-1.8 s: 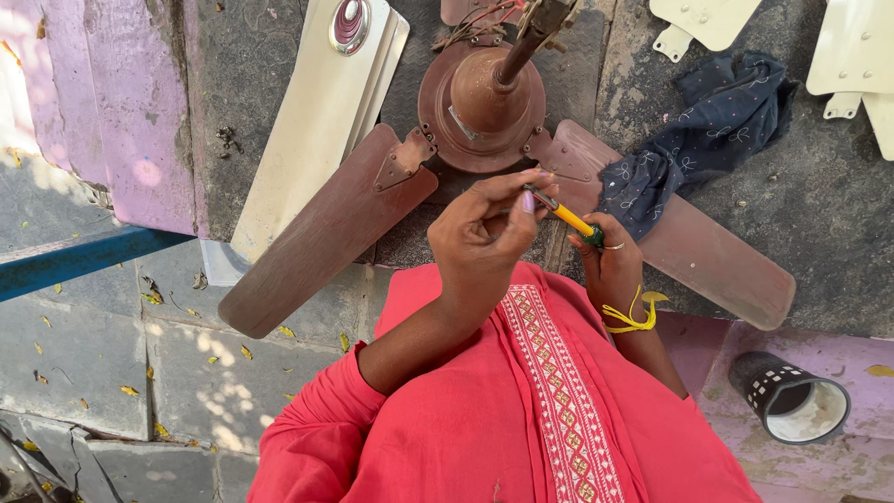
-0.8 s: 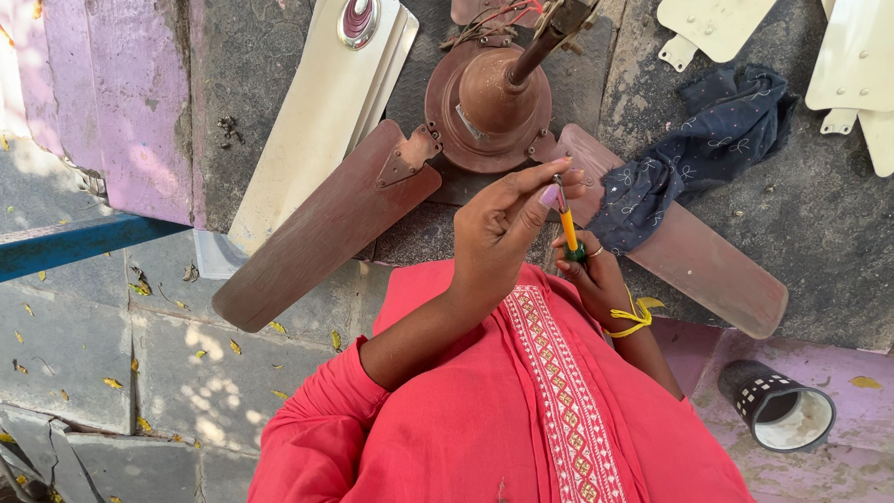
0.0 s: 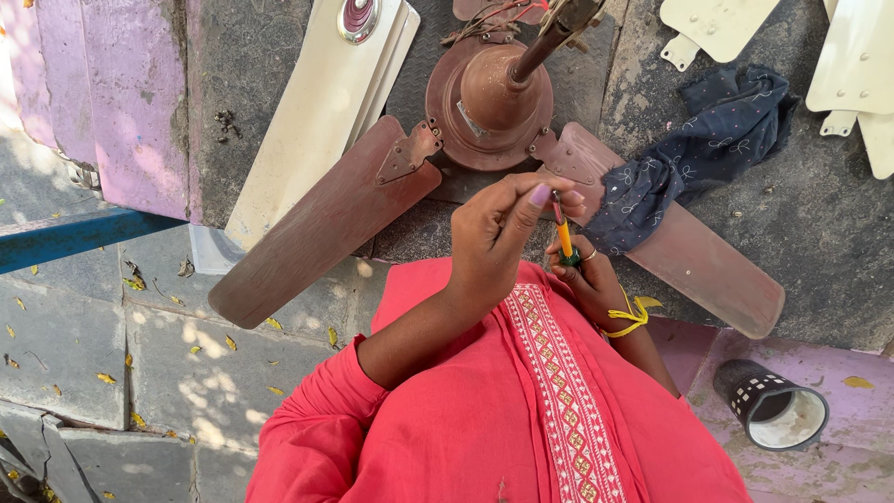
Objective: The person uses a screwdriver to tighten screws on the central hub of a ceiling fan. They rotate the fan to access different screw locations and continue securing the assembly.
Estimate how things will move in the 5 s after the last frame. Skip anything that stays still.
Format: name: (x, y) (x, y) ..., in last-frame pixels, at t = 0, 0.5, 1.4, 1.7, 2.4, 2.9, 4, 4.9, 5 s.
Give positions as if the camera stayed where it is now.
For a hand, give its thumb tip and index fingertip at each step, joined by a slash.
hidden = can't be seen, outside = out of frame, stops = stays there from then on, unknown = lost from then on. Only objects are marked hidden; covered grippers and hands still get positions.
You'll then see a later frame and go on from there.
green and yellow screwdriver: (567, 250) (571, 257) (583, 271) (578, 265) (579, 267) (582, 268) (603, 175) (553, 159) (551, 158)
left hand: (542, 189)/(567, 183) (550, 192)/(574, 163) (571, 203)/(590, 183) (571, 193)/(583, 196) (608, 232)/(628, 212) (608, 236)/(618, 227) (482, 159)/(489, 167) (491, 161)/(488, 145) (491, 162)/(488, 145)
right hand: (553, 267)/(551, 252) (560, 276)/(550, 264) (590, 289)/(575, 296) (584, 285)/(569, 288) (601, 264)/(564, 275) (603, 266)/(560, 260) (621, 193)/(649, 178) (572, 176)/(608, 160) (572, 173)/(609, 157)

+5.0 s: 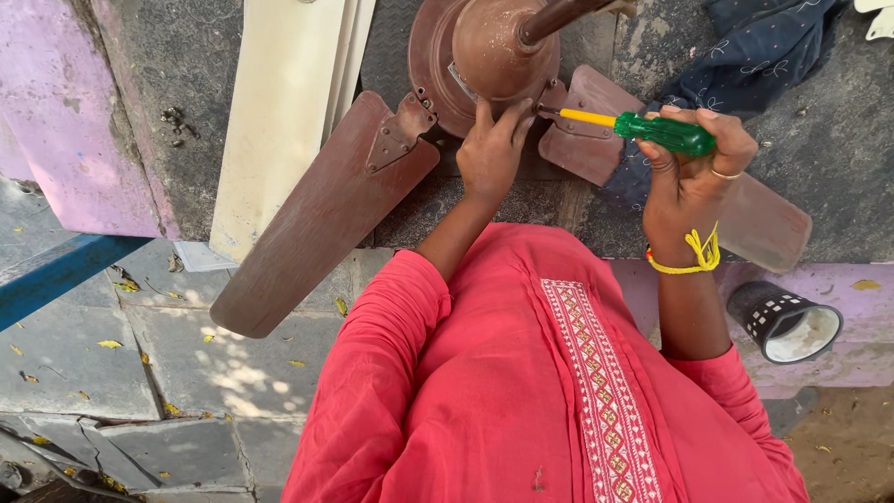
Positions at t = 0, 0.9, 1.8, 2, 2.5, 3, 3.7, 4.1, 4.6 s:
green and yellow screwdriver: (623, 124) (583, 130) (568, 118) (593, 113) (584, 102) (575, 108) (584, 111) (578, 107) (573, 111)
left hand: (530, 121)/(526, 101) (520, 126)/(528, 93) (534, 113)/(539, 98) (540, 108)/(539, 97) (558, 104)/(565, 89) (554, 110)/(552, 94) (565, 111)/(558, 96) (558, 110)/(555, 94) (556, 112)/(545, 94)
right hand: (647, 139)/(701, 121) (601, 139)/(607, 121) (571, 140)/(596, 102) (595, 127)/(640, 89) (589, 121)/(615, 100) (590, 120)/(605, 107) (598, 122)/(608, 106) (599, 117)/(604, 97) (584, 129)/(604, 105)

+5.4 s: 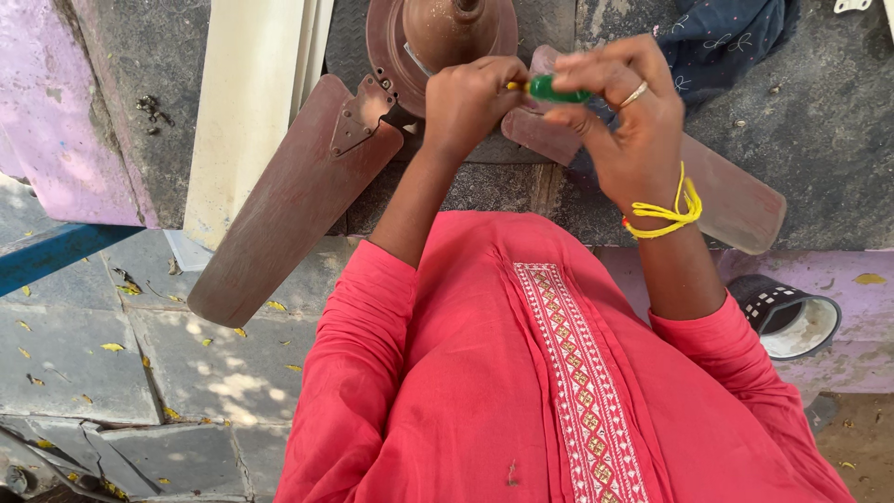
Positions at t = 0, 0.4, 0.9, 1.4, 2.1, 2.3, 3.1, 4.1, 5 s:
green and yellow screwdriver: (541, 87) (560, 79) (580, 81) (582, 76) (567, 90) (558, 103) (562, 113) (566, 82) (533, 109)
left hand: (528, 89)/(524, 77) (534, 87)/(526, 74) (501, 121)/(500, 84) (506, 111)/(494, 72) (501, 117)/(482, 94) (501, 115)/(482, 91) (504, 118)/(485, 91) (503, 111)/(487, 81) (504, 113)/(487, 84)
right hand: (548, 106)/(562, 80) (578, 77)/(590, 55) (621, 72)/(612, 71) (638, 63)/(636, 57) (629, 81)/(626, 71) (604, 112)/(605, 107) (604, 100)/(631, 108) (600, 64)/(624, 74) (533, 166)/(545, 160)

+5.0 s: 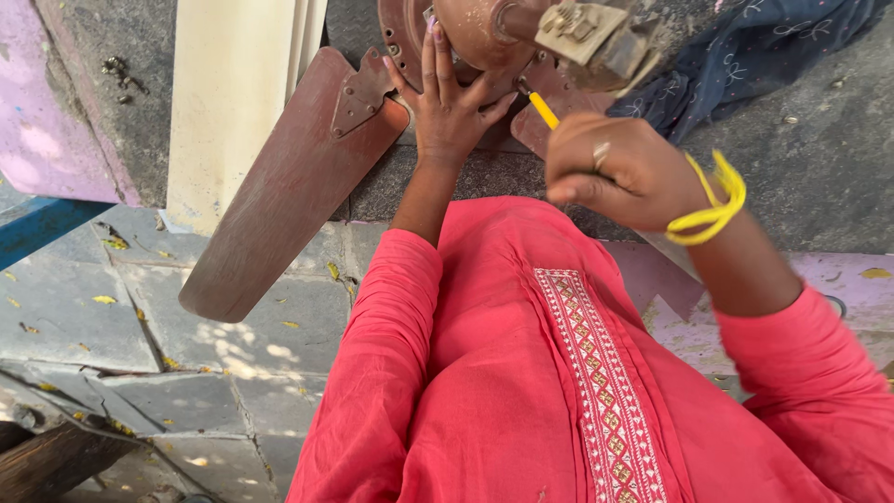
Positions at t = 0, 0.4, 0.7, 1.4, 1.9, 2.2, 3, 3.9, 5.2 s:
green and yellow screwdriver: (562, 133) (608, 121) (582, 120) (561, 129) (566, 150) (584, 133) (578, 119) stops
right hand: (557, 201)/(568, 189) (770, 108)/(702, 94) (569, 182)/(600, 153) (529, 149)/(573, 143) (538, 204)/(587, 197) (575, 168)/(629, 145) (600, 143)/(638, 124) (708, 117)/(635, 139) (647, 120)/(642, 128)

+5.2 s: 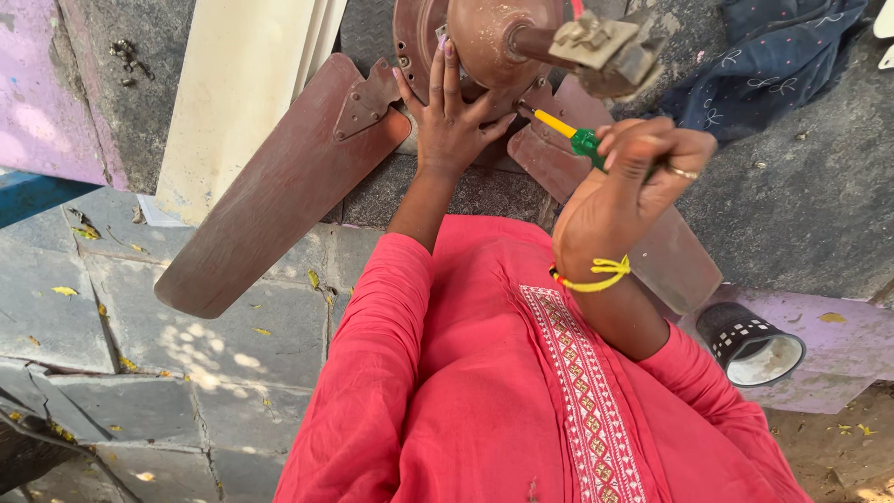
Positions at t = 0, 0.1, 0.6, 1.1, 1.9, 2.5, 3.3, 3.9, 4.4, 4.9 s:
green and yellow screwdriver: (585, 141) (583, 144) (553, 149) (600, 137) (579, 149) (607, 122) (572, 136) (585, 131) stops
right hand: (649, 146)/(640, 153) (677, 151)/(634, 159) (547, 218)/(562, 200) (683, 130)/(685, 141) (583, 160)/(616, 158) (640, 147)/(660, 146) (593, 170)/(599, 163) (616, 161)/(648, 160) (604, 164)/(631, 161) (615, 163)/(634, 166)

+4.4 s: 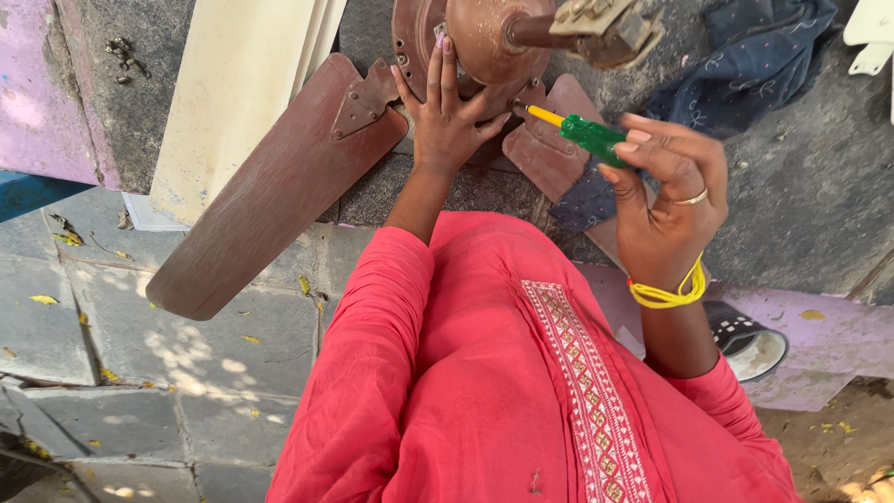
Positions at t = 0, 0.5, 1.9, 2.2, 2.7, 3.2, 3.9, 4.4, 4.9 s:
green and yellow screwdriver: (574, 129) (577, 127) (574, 134) (584, 126) (589, 138) (605, 161) (606, 164) (618, 152) (617, 154)
brown ceiling fan motor with downrod: (468, 45) (470, 45) (470, 39) (472, 38) (486, 38) stops
left hand: (508, 111)/(498, 72) (510, 114)/(500, 73) (508, 107)/(503, 66) (508, 104)/(501, 64) (549, 123)/(556, 94) (552, 120)/(559, 101) (555, 118)/(557, 103) (553, 110)/(558, 96) (558, 108)/(550, 95)
right hand: (596, 157)/(623, 152) (607, 156)/(625, 158) (583, 179)/(621, 165) (609, 154)/(640, 154) (612, 161)/(630, 161) (630, 172)/(649, 172) (634, 171)/(643, 156) (630, 160)/(649, 153) (651, 147)/(662, 143)

